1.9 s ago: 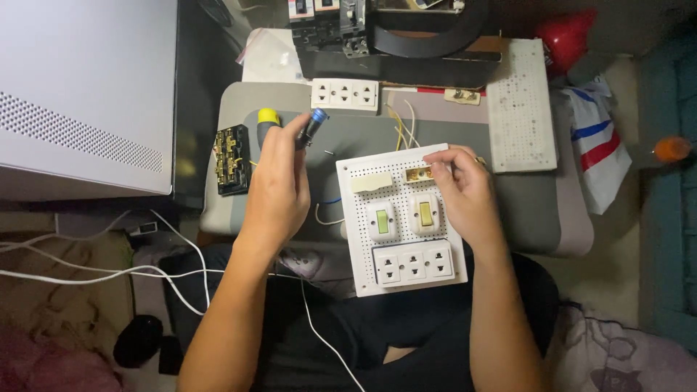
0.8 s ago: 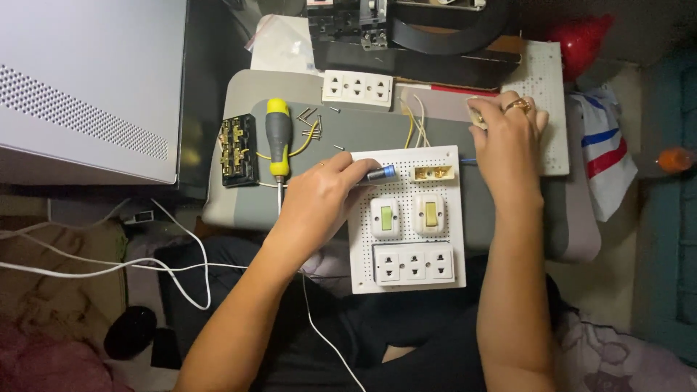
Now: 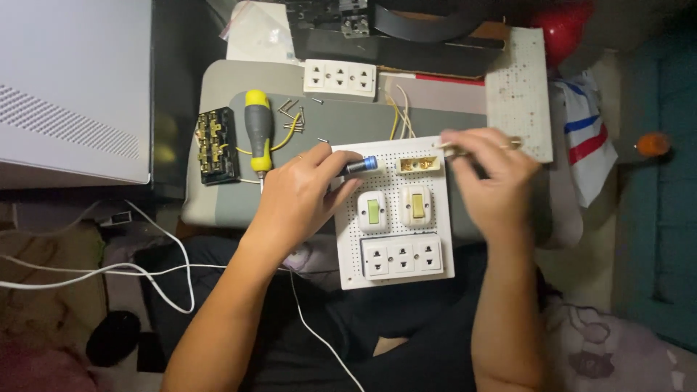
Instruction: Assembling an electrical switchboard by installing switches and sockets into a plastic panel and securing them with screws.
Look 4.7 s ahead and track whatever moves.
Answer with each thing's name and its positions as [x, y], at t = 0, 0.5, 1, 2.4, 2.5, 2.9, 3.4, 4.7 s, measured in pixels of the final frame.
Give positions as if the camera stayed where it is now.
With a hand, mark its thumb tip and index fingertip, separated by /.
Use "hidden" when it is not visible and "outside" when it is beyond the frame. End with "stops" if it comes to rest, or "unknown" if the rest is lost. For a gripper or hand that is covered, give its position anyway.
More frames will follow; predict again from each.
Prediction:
beige fuse cover: [455, 149] [416, 153] [412, 162] stops
right hand: [449, 150]/[443, 139] [427, 163]/[407, 143] [406, 175]/[403, 156] stops

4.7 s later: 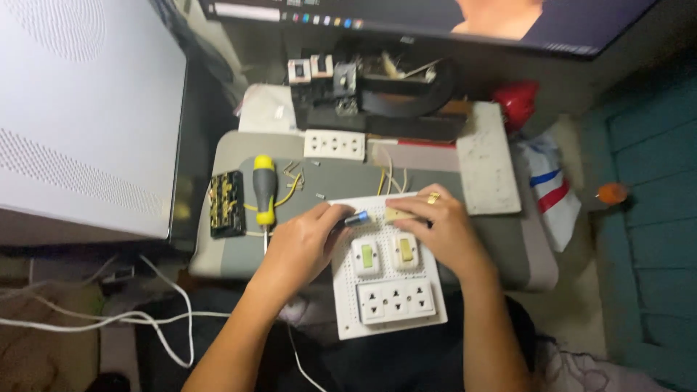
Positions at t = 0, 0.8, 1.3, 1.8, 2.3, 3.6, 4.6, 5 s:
small black screwdriver with blue cap: [351, 220] [347, 220] [343, 216] [338, 211] [334, 206] [372, 244] stops
left hand: [347, 232]/[351, 214] [344, 232]/[350, 215] outside/[407, 387] [307, 328]/[336, 348] [345, 218]/[345, 197] [365, 270]/[366, 244] [367, 266]/[365, 243] [356, 256]/[368, 241]
right hand: [396, 224]/[392, 208] [405, 220]/[402, 206] [404, 222]/[401, 207] [400, 223]/[401, 208] [403, 220]/[403, 205] [392, 274]/[389, 208] [392, 263]/[391, 206] [393, 248]/[391, 208]

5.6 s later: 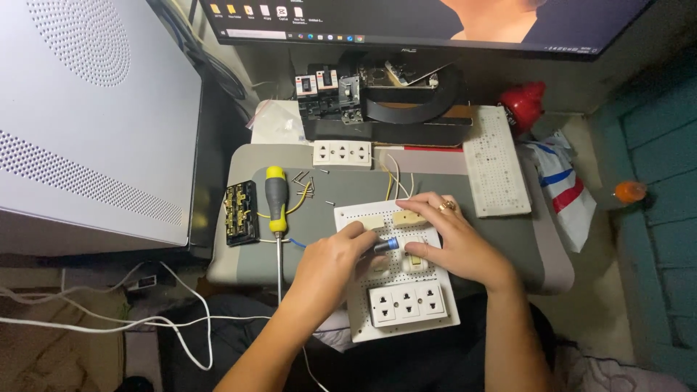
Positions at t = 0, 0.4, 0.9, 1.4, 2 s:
white perforated switchboard panel: [396, 268] [397, 267] [395, 267] [395, 262] [396, 250]
small black screwdriver with blue cap: [380, 246] [381, 247] [290, 181] [291, 182] [255, 179]
beige fuse cover: [409, 219] [410, 218] [410, 219] [412, 217] [420, 207]
left hand: [366, 257]/[376, 244] [380, 264]/[376, 248] [290, 199]/[293, 165] [282, 215]/[295, 181] [256, 217]/[262, 187]
right hand: [401, 250]/[398, 210] [403, 243]/[398, 209] [406, 238]/[401, 206] [412, 220]/[406, 206] [418, 210]/[414, 199]

